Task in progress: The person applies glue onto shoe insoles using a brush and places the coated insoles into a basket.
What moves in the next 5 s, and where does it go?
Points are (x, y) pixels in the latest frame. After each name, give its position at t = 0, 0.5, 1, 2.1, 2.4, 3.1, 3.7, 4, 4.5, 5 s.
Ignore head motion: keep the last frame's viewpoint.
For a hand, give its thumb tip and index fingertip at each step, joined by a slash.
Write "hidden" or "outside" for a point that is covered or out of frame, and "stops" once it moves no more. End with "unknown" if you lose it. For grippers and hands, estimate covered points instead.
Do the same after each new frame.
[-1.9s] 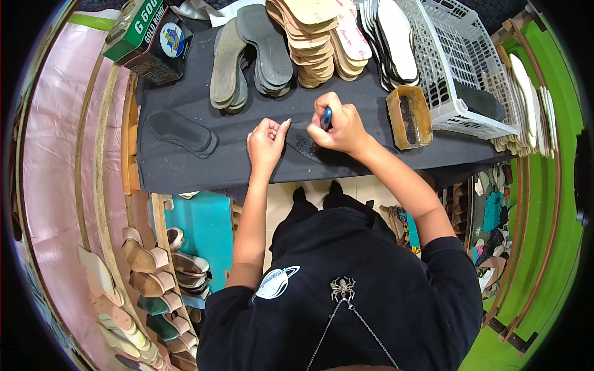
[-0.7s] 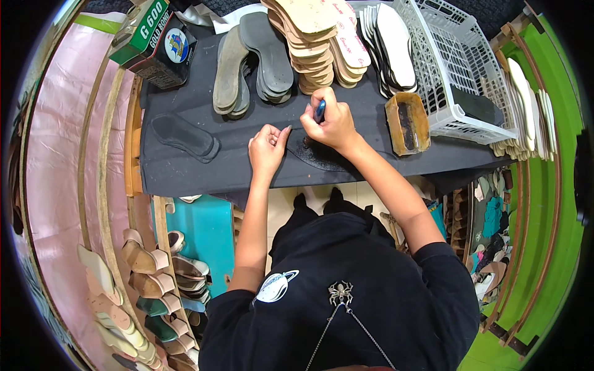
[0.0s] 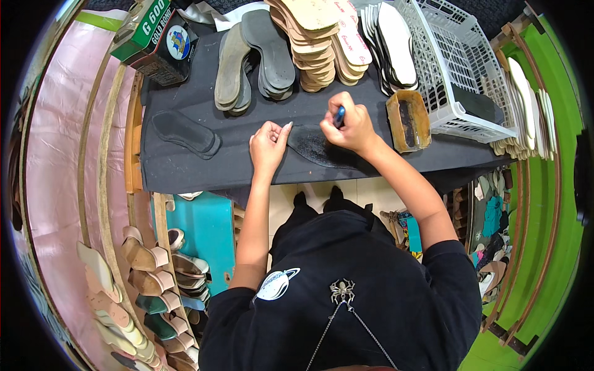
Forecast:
blue-handled glue brush: (338, 119) (371, 132) (352, 111) (317, 96) (358, 116) (357, 111) (353, 145) (412, 169) (394, 168) (384, 168)
right hand: (323, 119)/(332, 107) (360, 127)/(369, 116) (335, 109)/(346, 99) (309, 97)/(317, 86) (346, 110)/(354, 100) (343, 107)/(354, 99) (344, 131)/(355, 128) (415, 150)/(424, 155) (394, 155)/(402, 150) (386, 156)/(394, 156)

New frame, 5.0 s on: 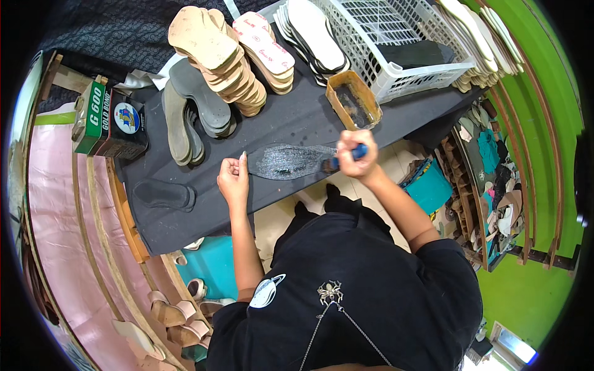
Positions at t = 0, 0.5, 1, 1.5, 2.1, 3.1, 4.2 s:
blue-handled glue brush: (343, 159) (356, 160) (318, 145) (327, 143) (330, 136) (358, 141) (366, 138)
black insole: (303, 160) (304, 161) (300, 160) (302, 160) (290, 171) (288, 169) (276, 167)
left hand: (243, 155)/(240, 167) (243, 154)/(240, 167) (243, 155)/(240, 166) (244, 157)/(240, 169) (232, 169)/(229, 181) (228, 167)/(223, 179) (218, 165)/(213, 177)
right hand: (341, 146)/(347, 144) (355, 149)/(363, 149) (312, 136)/(315, 131) (324, 129)/(328, 124) (325, 122)/(329, 116) (358, 120)/(363, 118) (358, 124)/(362, 121)

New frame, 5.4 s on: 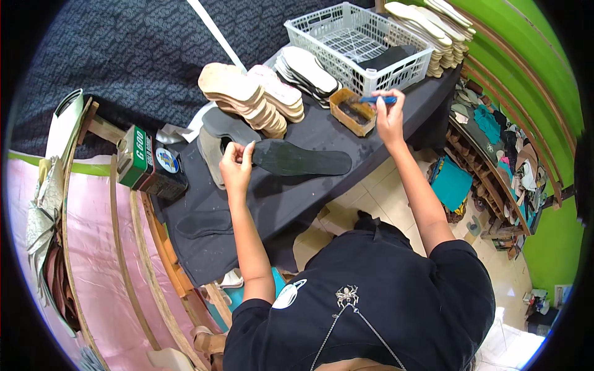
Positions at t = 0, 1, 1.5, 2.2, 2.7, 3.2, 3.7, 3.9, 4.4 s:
blue-handled glue brush: (370, 100) (371, 115) stops
black insole: (301, 160) (317, 103) (338, 91) (396, 43) (387, 57) (383, 68) (382, 57) stops
left hand: (250, 144)/(243, 156) (315, 56)/(299, 56) (351, 44)/(335, 40) (327, 14)/(330, 10) (341, 35)/(339, 29) (352, 48)/(347, 37) (328, 68)/(318, 53) (290, 116)/(278, 102) (237, 246)/(221, 245)
right hand: (381, 100)/(387, 93) (395, 84)/(396, 76) (356, 54)/(356, 52) (441, 25)/(440, 26) (423, 43)/(422, 44) (417, 49)/(418, 51) (390, 40)/(387, 32) (329, 93)/(323, 80) (248, 214)/(242, 209)

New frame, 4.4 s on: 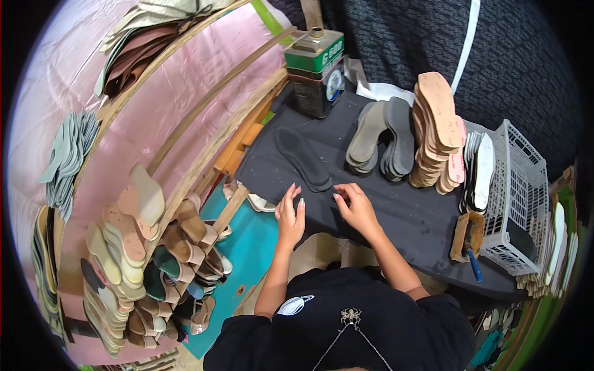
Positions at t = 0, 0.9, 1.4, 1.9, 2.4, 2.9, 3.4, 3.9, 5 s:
black insole: (303, 157) (300, 156) (318, 176) (331, 208) (366, 220) (406, 233) stops
left hand: (303, 202)/(294, 186) (297, 194)/(292, 178) (287, 191)/(278, 175) (266, 168)/(267, 161) (300, 179)/(314, 170) (360, 192)/(368, 192) (366, 226)/(362, 201) (366, 227)/(366, 204) (371, 227)/(371, 207)
right hand: (339, 198)/(340, 189) (315, 183)/(323, 163) (333, 202)/(349, 185) (357, 238)/(372, 222) (396, 257)/(405, 247) (430, 271)/(436, 265) (467, 280)/(481, 279) (468, 261)/(475, 261) (482, 264)/(486, 263)

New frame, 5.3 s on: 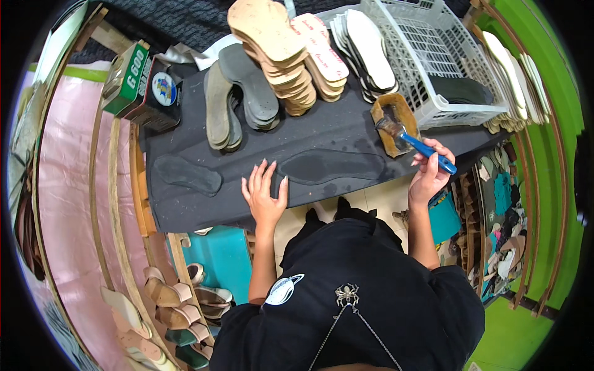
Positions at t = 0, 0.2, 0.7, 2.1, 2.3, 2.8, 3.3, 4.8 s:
blue-handled glue brush: (416, 145) (366, 162) (319, 180) (365, 177) (348, 175) (378, 177) (358, 173) (341, 165)
left hand: (285, 182)/(274, 166) (280, 184)/(276, 168) (275, 183)/(274, 168) (280, 170)/(279, 166) (280, 172)/(282, 167) (288, 179)/(287, 173) (286, 173)/(286, 178) (276, 173)/(274, 177)
right hand: (432, 154)/(437, 148) (382, 165)/(388, 157) (328, 184)/(331, 174) (368, 177)/(376, 164) (353, 177)/(367, 158) (390, 172)/(399, 159) (364, 171)/(374, 158) (341, 159)/(354, 144)

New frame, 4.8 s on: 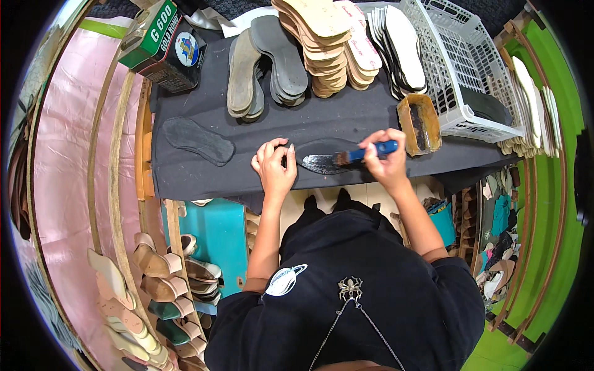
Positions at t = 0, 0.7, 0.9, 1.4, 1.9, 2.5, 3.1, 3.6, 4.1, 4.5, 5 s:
blue-handled glue brush: (365, 153) (379, 154) (358, 146) (376, 147) (382, 145) (383, 139) (365, 128) (382, 137) (398, 153) (358, 159) (349, 164)
right hand: (364, 147)/(380, 135) (382, 146)/(396, 138) (359, 139)/(376, 126) (372, 134)/(386, 127) (382, 131)/(393, 122) (380, 124)/(392, 116) (358, 116)/(372, 108) (374, 121)/(389, 115) (397, 135)/(406, 132) (360, 151)/(373, 144) (355, 154)/(366, 148)

